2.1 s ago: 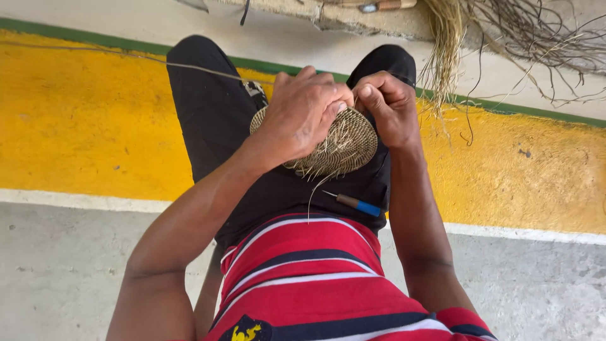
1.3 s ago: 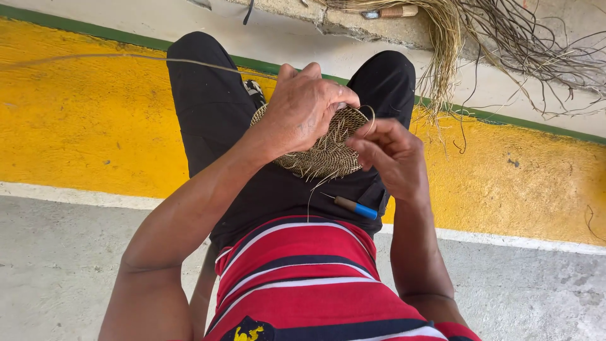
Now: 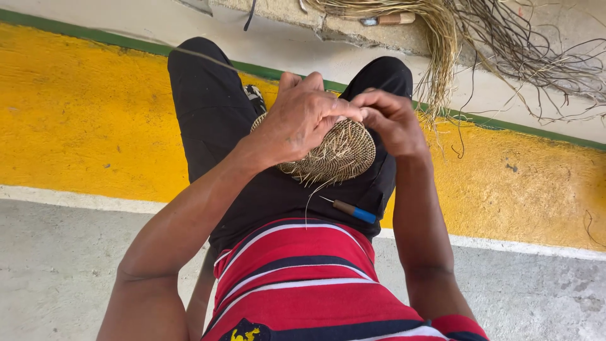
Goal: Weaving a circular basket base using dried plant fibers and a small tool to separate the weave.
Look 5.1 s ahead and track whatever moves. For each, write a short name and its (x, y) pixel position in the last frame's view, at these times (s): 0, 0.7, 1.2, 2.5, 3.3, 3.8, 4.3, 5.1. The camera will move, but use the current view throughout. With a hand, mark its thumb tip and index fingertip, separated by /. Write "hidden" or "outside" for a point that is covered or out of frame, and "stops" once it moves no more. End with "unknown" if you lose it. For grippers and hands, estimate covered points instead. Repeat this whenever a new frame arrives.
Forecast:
left hand: (342, 120)/(362, 119) (342, 113)/(338, 118) (341, 112)/(350, 111) (341, 111)/(351, 110) (342, 112)/(351, 113) (342, 113)/(352, 113) (337, 130)/(351, 127) (338, 126)/(350, 126)
right hand: (362, 112)/(358, 108) (359, 89)/(357, 102) (374, 102)/(366, 110) (348, 121)/(357, 114) (346, 121)/(353, 117) (342, 120)/(354, 118) (342, 125)/(335, 120) (358, 79)/(353, 79)

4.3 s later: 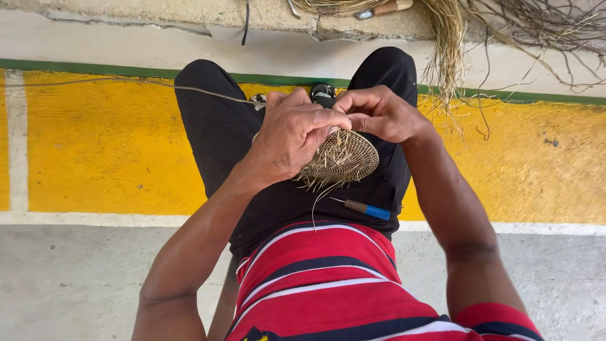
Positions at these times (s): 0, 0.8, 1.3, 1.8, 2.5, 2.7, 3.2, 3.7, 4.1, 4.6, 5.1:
round woven fiber basket base: (317, 154) (318, 154) (315, 151) (312, 150) (308, 151) (310, 151) (307, 130) (317, 139) (315, 146) (307, 147) (311, 140)
small tool with blue and brown handle: (365, 208) (365, 208) (365, 208) (365, 208) (365, 208) (365, 208) (360, 211) (352, 174) (351, 192) (343, 187) (345, 179)
left hand: (336, 129)/(349, 125) (337, 125)/(349, 123) (338, 124)/(329, 123) (325, 124)/(335, 120) (327, 120)/(340, 111) (324, 120)/(339, 111) (312, 117)/(322, 104) (329, 141)/(323, 127) (322, 161)/(326, 156) (316, 169)/(322, 163) (320, 147)/(310, 138)
right hand: (344, 123)/(336, 119) (354, 73)/(350, 74) (345, 89)/(348, 108) (355, 115)/(343, 113) (349, 124)/(352, 120) (344, 125)/(351, 118) (355, 216)/(358, 201) (341, 174)/(345, 151) (339, 191)/(342, 170) (340, 188)/(335, 170) (332, 180)/(329, 150)

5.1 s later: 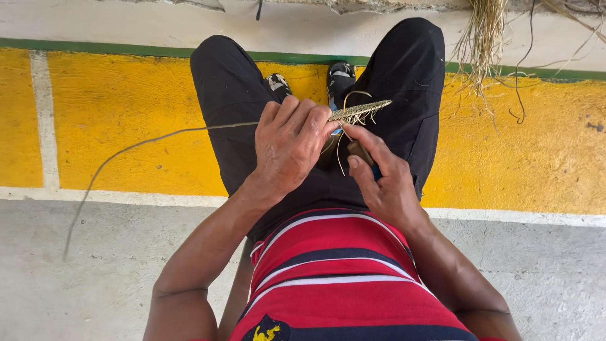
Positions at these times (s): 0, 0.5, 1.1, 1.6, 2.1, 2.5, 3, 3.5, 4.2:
round woven fiber basket base: (329, 117) (330, 117) (327, 114) (315, 109) (333, 106) stops
small tool with blue and brown handle: (365, 160) (366, 159) (365, 157) (367, 144) (371, 143) (369, 147) stops
left hand: (339, 124)/(328, 115) (340, 128)/(329, 117) (335, 135)/(330, 125) (311, 126)/(291, 122) (348, 111)/(338, 103) (345, 115)/(336, 106) (345, 117)/(336, 109) (343, 116)/(334, 106) (337, 115)/(334, 104)
right hand: (351, 160)/(349, 127) (348, 161)/(350, 131) (348, 159)/(344, 131) (368, 133)/(358, 110) (371, 139)/(360, 112) (363, 147)/(358, 117) (360, 149)/(359, 117) (360, 145)/(355, 118) (361, 140)/(350, 116)

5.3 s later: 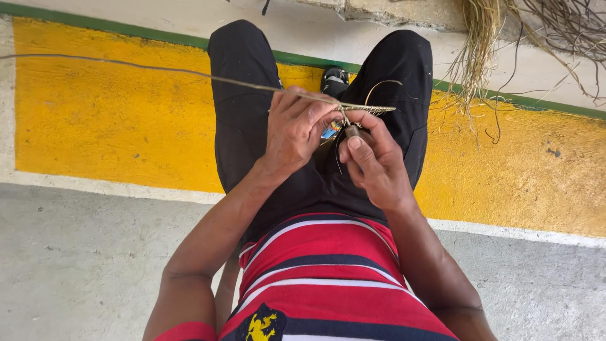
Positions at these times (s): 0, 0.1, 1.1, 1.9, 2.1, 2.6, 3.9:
right hand: (352, 142)/(347, 117) (350, 146)/(346, 117) (347, 146)/(349, 118) (354, 139)/(349, 113) (356, 139)/(344, 115) (342, 147)/(342, 117) (335, 139)/(334, 114)

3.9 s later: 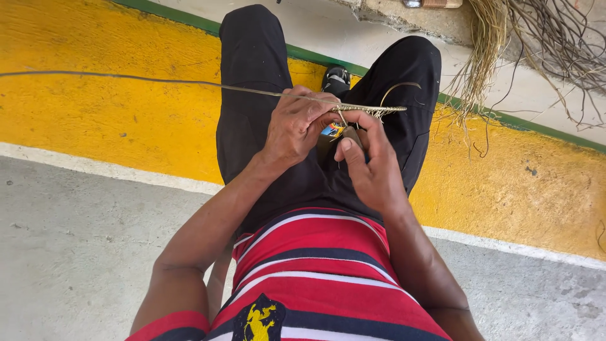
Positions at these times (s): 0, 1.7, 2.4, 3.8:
round woven fiber basket base: (341, 108) (352, 112) (349, 136) (363, 147)
small tool with blue and brown handle: (356, 145) (372, 196) stops
left hand: (340, 118)/(337, 104) (325, 93)/(314, 82) (336, 174)/(337, 156) (393, 136)/(396, 124)

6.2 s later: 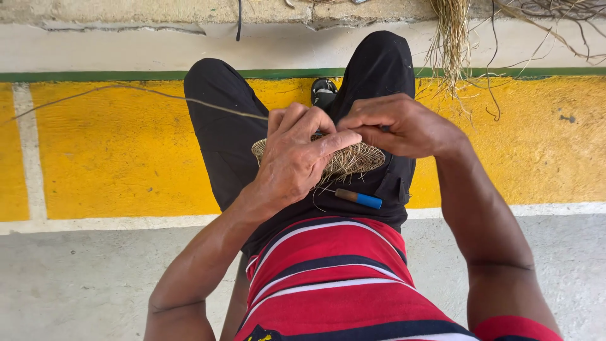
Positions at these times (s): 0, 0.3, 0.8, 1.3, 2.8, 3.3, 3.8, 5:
round woven fiber basket base: (320, 157) (321, 155) (324, 148) (312, 149) (316, 158) (317, 152) (318, 151) (311, 146)
left hand: (337, 149)/(361, 137) (337, 148)/(358, 134) (340, 132)/(340, 125) (328, 131)/(340, 117) (332, 153)/(353, 143) (328, 132)/(326, 127) (330, 130)/(328, 124) (316, 130)/(326, 114)
right hand: (355, 132)/(345, 123) (351, 113)/(344, 116) (345, 112)/(348, 123) (359, 129)/(349, 122) (348, 135)/(339, 133) (339, 122)/(337, 128) (342, 127)/(349, 128) (337, 127)/(335, 116)

